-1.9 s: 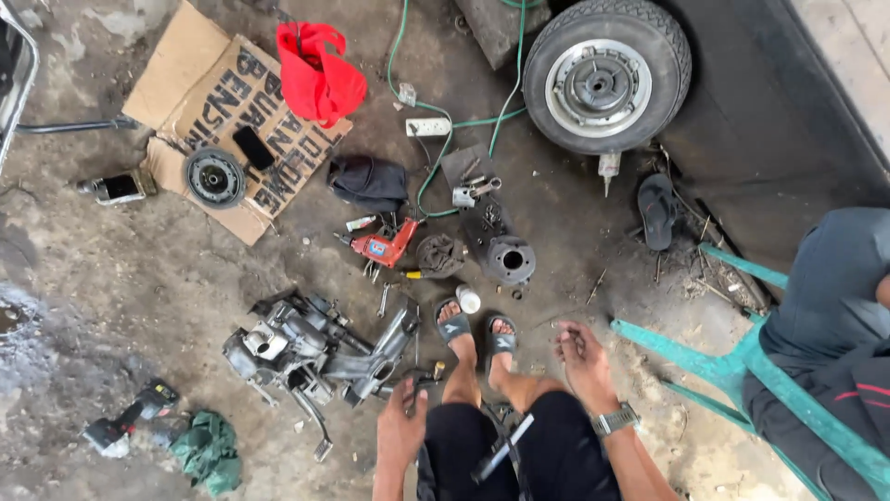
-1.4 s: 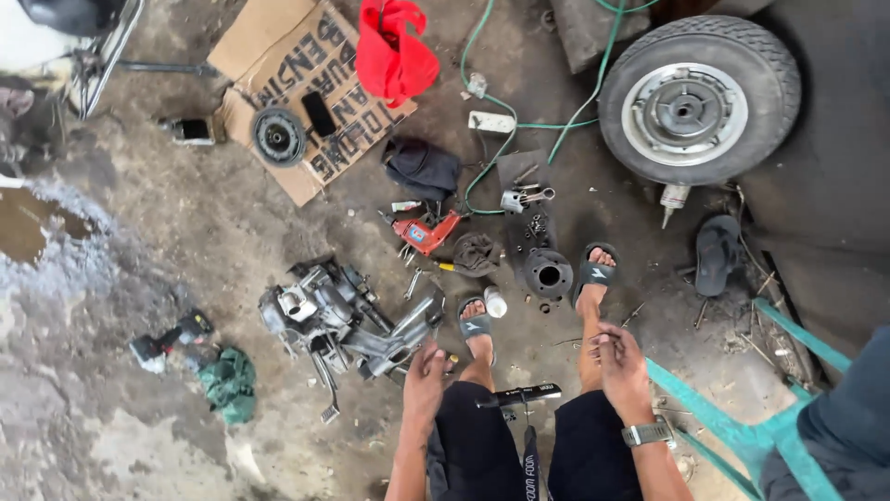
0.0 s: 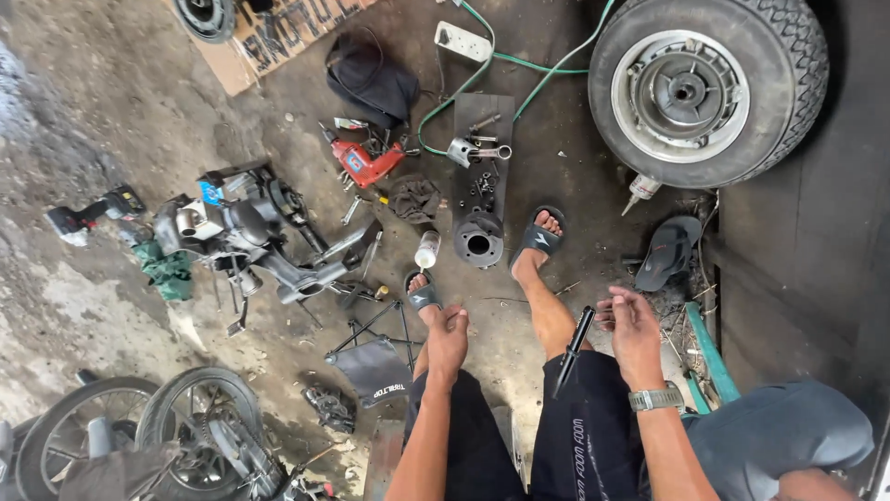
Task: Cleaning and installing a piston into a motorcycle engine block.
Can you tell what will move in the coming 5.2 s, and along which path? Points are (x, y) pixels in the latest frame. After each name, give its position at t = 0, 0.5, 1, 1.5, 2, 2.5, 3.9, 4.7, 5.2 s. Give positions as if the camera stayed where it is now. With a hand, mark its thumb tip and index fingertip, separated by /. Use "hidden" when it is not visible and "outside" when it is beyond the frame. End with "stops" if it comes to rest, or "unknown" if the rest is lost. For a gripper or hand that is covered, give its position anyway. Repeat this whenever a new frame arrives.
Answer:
grey-brown cleaning rag: (414, 199) (414, 199) (358, 246) (401, 213) (407, 208) (415, 214) stops
left hand: (464, 309)/(457, 307) (433, 224)/(392, 198) (370, 259)/(355, 255) (412, 226)/(390, 225) (412, 229)/(390, 216) (433, 276)/(449, 269) (362, 309)/(392, 290) (342, 313)/(379, 294) (298, 201)/(327, 184)
right hand: (620, 297)/(610, 291) (535, 273)/(531, 267) (524, 275)/(520, 270) (500, 276)/(497, 271) (481, 277)/(480, 272) (465, 283)/(457, 284) (413, 331)/(418, 334) (382, 338)/(390, 323) (526, 206)/(535, 187)

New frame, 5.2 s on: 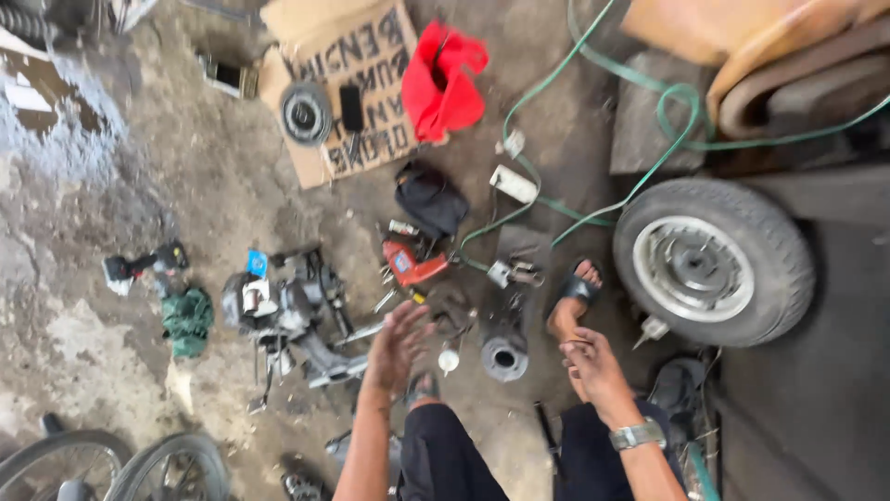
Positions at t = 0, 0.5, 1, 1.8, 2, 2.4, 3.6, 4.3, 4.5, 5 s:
red fabric bag: (442, 84) (442, 84) (442, 84) (461, 83) (453, 85) (456, 87) (465, 97) (470, 94) stops
left hand: (389, 310)/(409, 296) (370, 240)/(369, 237) (435, 65)/(429, 62) (410, 78)/(405, 42) (406, 78)/(404, 42) (398, 69)/(398, 29) (426, 70)/(412, 30) (423, 82)/(414, 35) (413, 84)/(410, 37) (405, 79)/(400, 31)
right hand: (571, 341)/(578, 325) (652, 249)/(649, 243) (464, 52)/(459, 46) (483, 63)/(475, 8) (470, 49)/(457, 28) (441, 51)/(446, 57) (466, 110)/(467, 114) (468, 105)/(475, 97) (469, 98)/(471, 78) (460, 77)/(450, 61)

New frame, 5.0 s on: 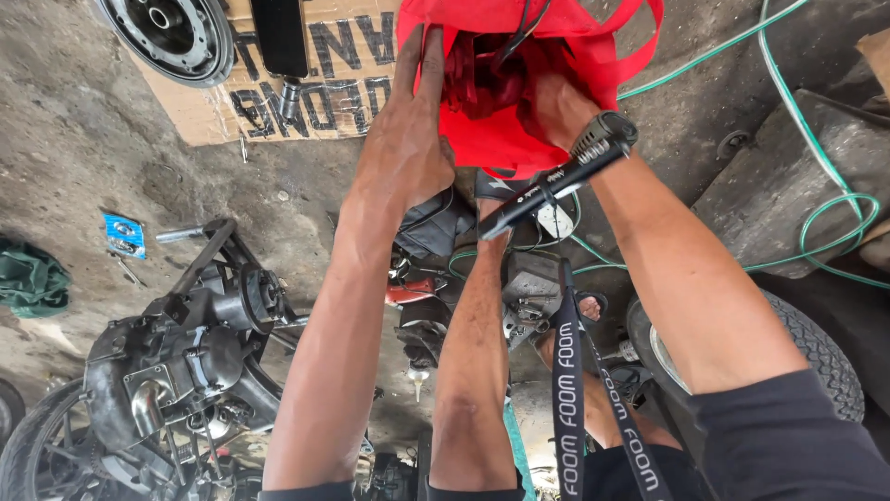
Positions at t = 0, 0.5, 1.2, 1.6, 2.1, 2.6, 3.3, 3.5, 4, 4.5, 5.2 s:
red fabric bag: (512, 72) (516, 70) (531, 58) (522, 65) (520, 61) (520, 59) (522, 51) (523, 48) (526, 54) (522, 35) (506, 37)
left hand: (429, 154)/(435, 34) (457, 126)/(463, 3) (461, 108)/outside (436, 119)/outside (429, 113)/outside (430, 107)/outside (411, 108)/outside (416, 115)/outside (418, 118)/outside (428, 127)/outside outside
right hand: (521, 101)/(509, 58) (545, 71)/(534, 43) (515, 39)/(514, 20) (502, 45)/(500, 16) (498, 18)/outside (486, 10)/(490, 13) (509, 2)/(502, 22) (527, 6)/(516, 22) (532, 5)/(520, 12) (537, 24)/(527, 5) outside

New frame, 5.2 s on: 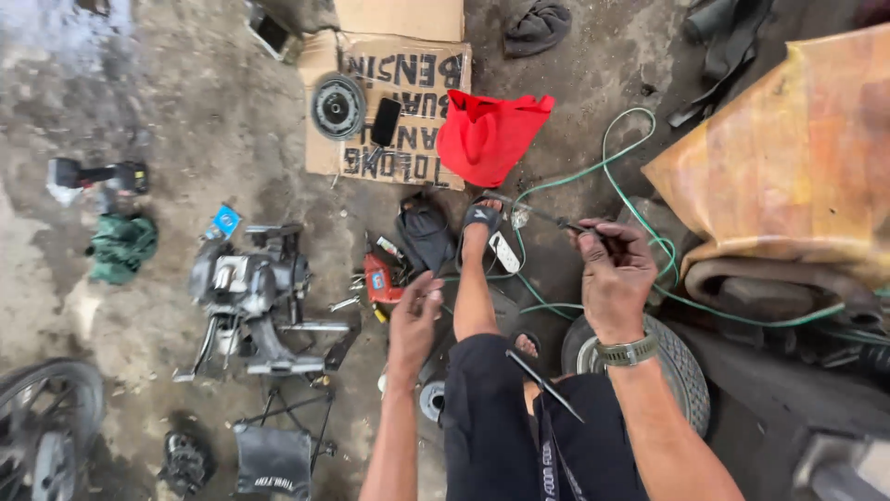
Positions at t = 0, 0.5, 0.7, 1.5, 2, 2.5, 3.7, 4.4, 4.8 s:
grey-brown cleaning rag: hidden (399, 344) (399, 344) (399, 344) (399, 344) (399, 344) (399, 344) (255, 443) (225, 437)
thin metal rod tool: (553, 218) outside outside outside outside outside (216, 407) (213, 436) (197, 436)
left hand: (439, 294)/(433, 271) outside outside outside outside outside (198, 435)/(209, 426) (199, 446)/(205, 438) (196, 458)/(197, 452)
right hand: (584, 233)/(600, 232) outside outside outside outside outside (358, 373)/(366, 365) (254, 453)/(254, 444) (217, 448)/(216, 429)

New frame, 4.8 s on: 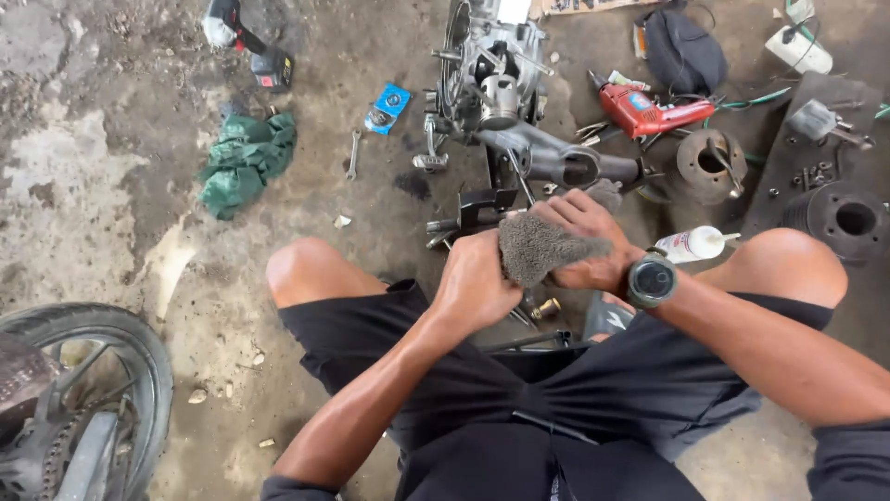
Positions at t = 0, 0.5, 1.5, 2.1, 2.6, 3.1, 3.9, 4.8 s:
grey-brown cleaning rag: (542, 246) (543, 234) (563, 231) (602, 121) (638, 151) (587, 146) (619, 147) (544, 145)
thin metal rod tool: (526, 192) (520, 187) (537, 190) (559, 153) (610, 180) (567, 160) (519, 149) (534, 159)
left hand: (509, 270)/(505, 261) (522, 263)/(512, 265) (527, 267)/(526, 263) (562, 164)/(551, 151) (599, 175)/(596, 165) (566, 188)/(556, 151) (534, 157)/(542, 156) (541, 179)/(550, 160)
right hand: (534, 266)/(526, 225) (551, 255)/(535, 198) (570, 243)/(557, 209) (595, 153)/(610, 144) (623, 198)/(668, 185) (588, 178)/(618, 166) (608, 164)/(600, 145) (532, 127)/(568, 162)

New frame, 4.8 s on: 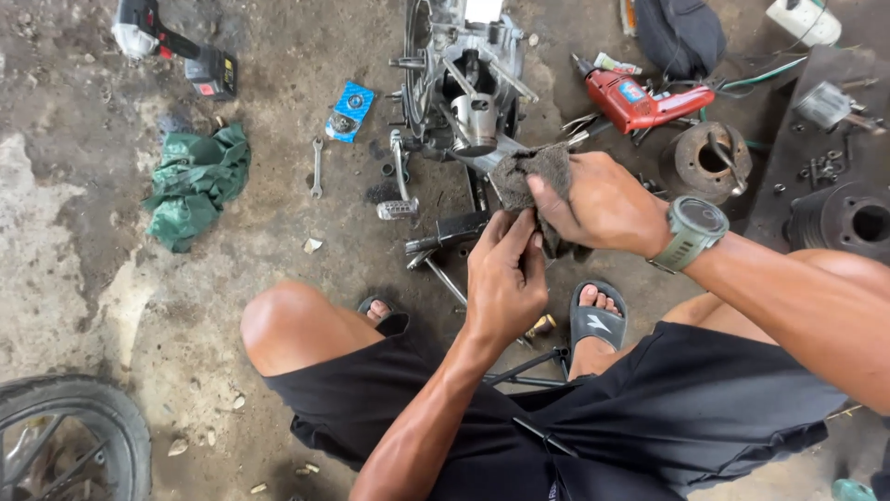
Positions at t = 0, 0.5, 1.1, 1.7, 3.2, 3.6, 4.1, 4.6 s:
grey-brown cleaning rag: (533, 184) (543, 180) (568, 193) (574, 189) (589, 178) (532, 197) (591, 180) (539, 202)
thin metal rod tool: (523, 213) (529, 217) (549, 261) (530, 229) (531, 222) (513, 229) (532, 224) (520, 234)
left hand: (533, 237)/(543, 214) (533, 229)/(531, 205) (549, 259)/(558, 242) (546, 234)/(525, 214) (526, 234)/(526, 219) (522, 236)/(531, 225) (525, 239)/(537, 222) (533, 237)/(552, 253)
right hand: (518, 174)/(564, 207) (538, 197)/(532, 194) (572, 199)/(554, 205) (556, 220)/(563, 216) (587, 139)/(601, 181) (515, 216)/(538, 216) (582, 162)/(609, 199) (538, 184)/(578, 221)

